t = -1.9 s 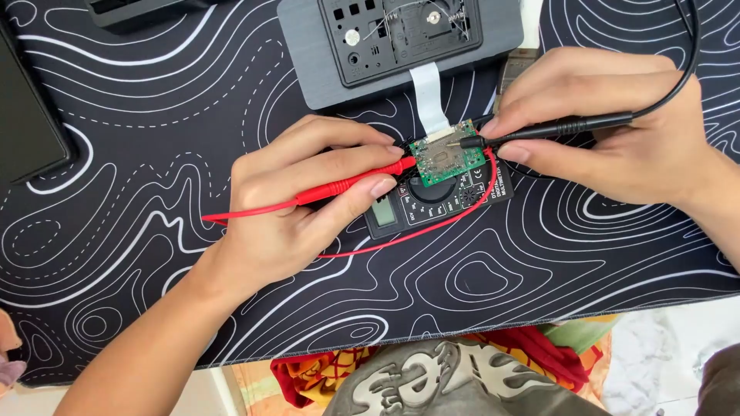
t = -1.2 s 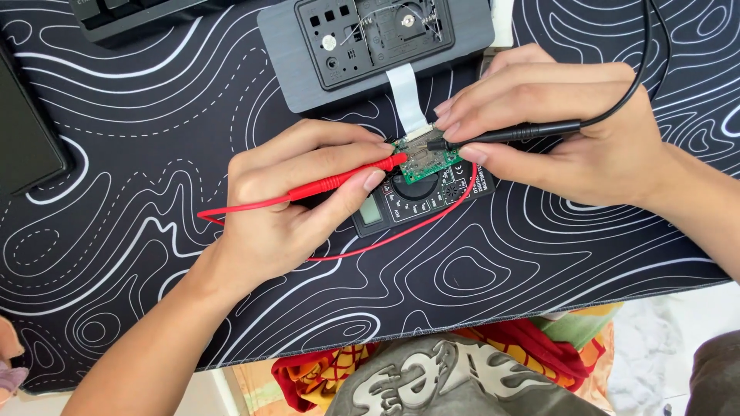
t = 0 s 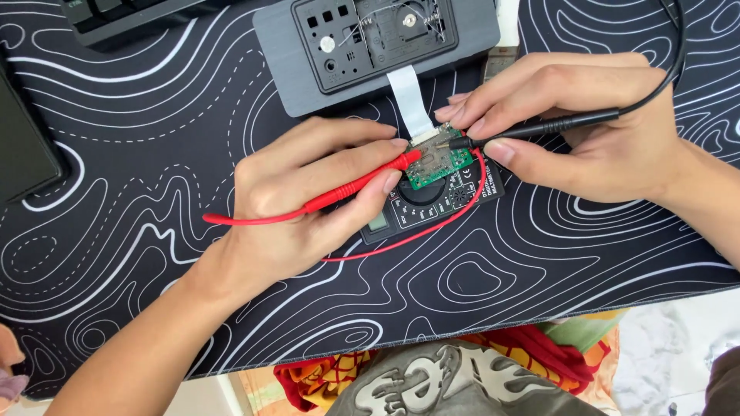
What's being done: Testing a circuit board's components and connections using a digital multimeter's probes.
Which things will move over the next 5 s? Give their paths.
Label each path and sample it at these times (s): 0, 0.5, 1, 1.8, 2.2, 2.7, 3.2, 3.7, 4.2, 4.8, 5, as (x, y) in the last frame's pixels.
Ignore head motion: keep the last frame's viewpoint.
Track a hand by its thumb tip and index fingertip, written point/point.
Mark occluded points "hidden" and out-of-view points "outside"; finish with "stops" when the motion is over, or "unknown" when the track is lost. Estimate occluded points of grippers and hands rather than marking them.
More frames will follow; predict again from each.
red multimeter probe: (360, 183) (346, 188) (349, 191) (348, 189) (305, 196) (360, 233) (361, 237) (349, 189) (350, 189) (352, 197) (356, 197)
black multimeter probe: (536, 128) (537, 143) (537, 149) (538, 157) (601, 203) (541, 256) (534, 227) (581, 123) (532, 151) (534, 138) (532, 136)
left hand: (390, 172)/(400, 150) (381, 182)/(390, 163) (378, 187)/(393, 164) (387, 184)/(393, 166) (360, 187)/(364, 167) (416, 234)/(419, 206) (411, 234)/(425, 209) (393, 176)/(397, 170) (392, 173)/(398, 167) (395, 182)/(402, 169) (400, 181)/(407, 165)
right hand: (488, 150)/(478, 133) (490, 161)/(478, 140) (491, 166)/(487, 149) (486, 166)/(480, 155) (525, 189)/(512, 173) (459, 217)/(455, 198) (458, 205)/(450, 188) (544, 138)/(512, 123) (489, 162)/(476, 150) (490, 140)/(476, 138) (491, 139)/(477, 136)

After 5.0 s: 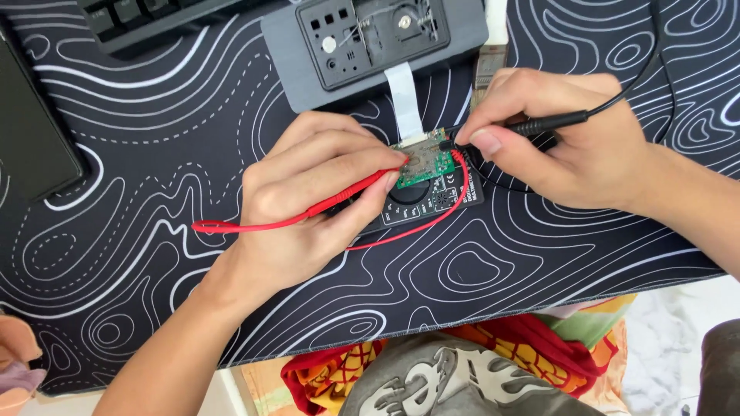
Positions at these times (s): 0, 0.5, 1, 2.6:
black multimeter probe: (518, 129) (517, 127) (517, 129) (510, 160)
right hand: (480, 133)/(467, 131) (478, 130)/(465, 132) (476, 131)/(467, 129) (458, 176)/(457, 158)

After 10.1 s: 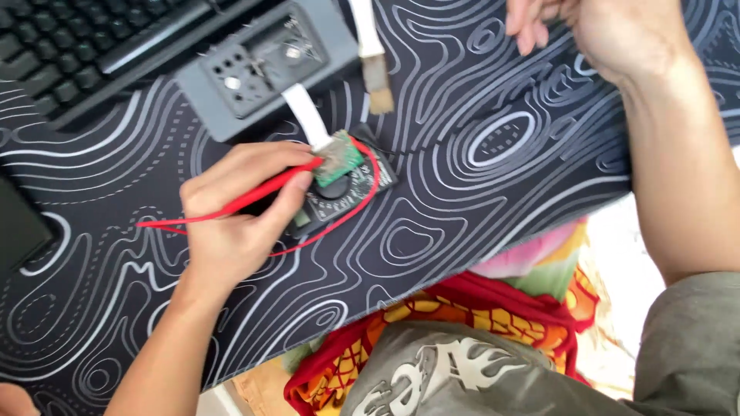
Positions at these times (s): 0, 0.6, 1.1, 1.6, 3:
left hand: (307, 171)/(313, 163) (301, 161)/(301, 157) (311, 160)/(314, 154) (290, 179)/(294, 165) (288, 185)/(294, 170)
right hand: outside/(528, 22) (611, 210)/(620, 194) (615, 134)/(617, 121) (445, 408)/(444, 388) unknown

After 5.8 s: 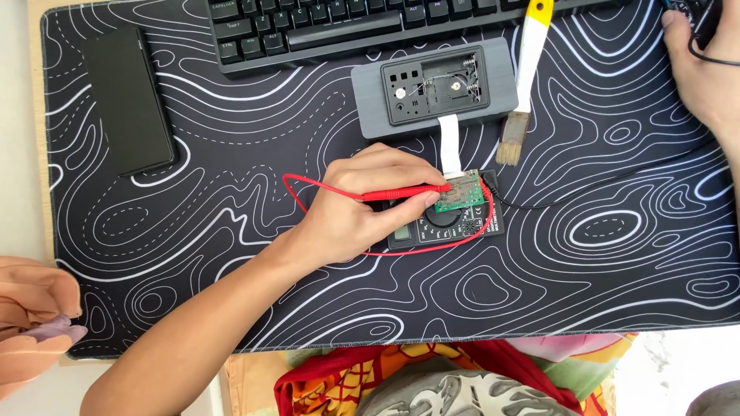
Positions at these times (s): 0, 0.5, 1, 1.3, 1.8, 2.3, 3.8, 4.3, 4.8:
black multimeter probe: hidden (662, 145) (533, 143) (533, 143) (533, 143) (533, 143) (635, 130) (540, 162) (542, 171)
white charging cable: hidden hidden hidden hidden (467, 347) (585, 261) (617, 253) stops

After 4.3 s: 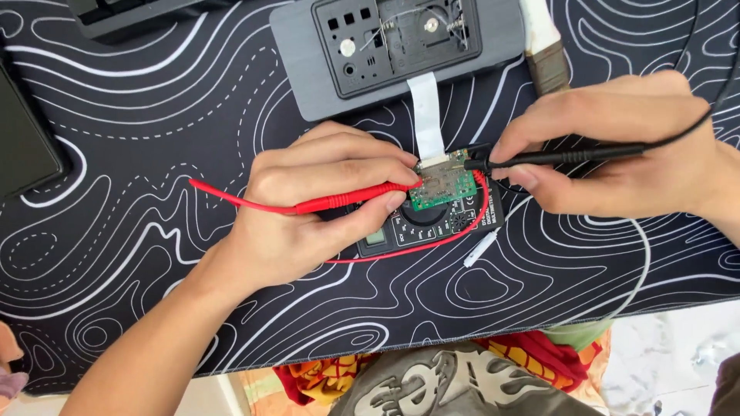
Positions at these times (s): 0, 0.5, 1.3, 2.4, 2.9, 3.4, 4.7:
red multimeter probe: (355, 196) (358, 199) (359, 215) (376, 216) (375, 215) (381, 217) (371, 181)
black multimeter probe: (557, 156) (559, 166) (559, 176) (552, 176) (549, 175) (550, 188) (603, 31)
green circuit board: (442, 180) (444, 177) (446, 178) (448, 181) (450, 182) (447, 180) (446, 146)
paintbrush with white and yellow handle: (541, 37) (541, 37) (541, 37) (541, 37) (541, 37) (541, 37) (553, 9)
left hand: (402, 196)/(413, 184) (399, 196)/(417, 180) (398, 205)/(415, 190) (419, 213)/(426, 193) (418, 212)/(428, 195) (421, 212)/(432, 192) (413, 177)/(427, 154)
right hand: (508, 174)/(503, 156) (506, 174)/(507, 150) (503, 179)/(500, 163) (493, 172)/(489, 162) (490, 178)/(486, 165) (480, 190)/(478, 172) (541, 43)/(579, 15)

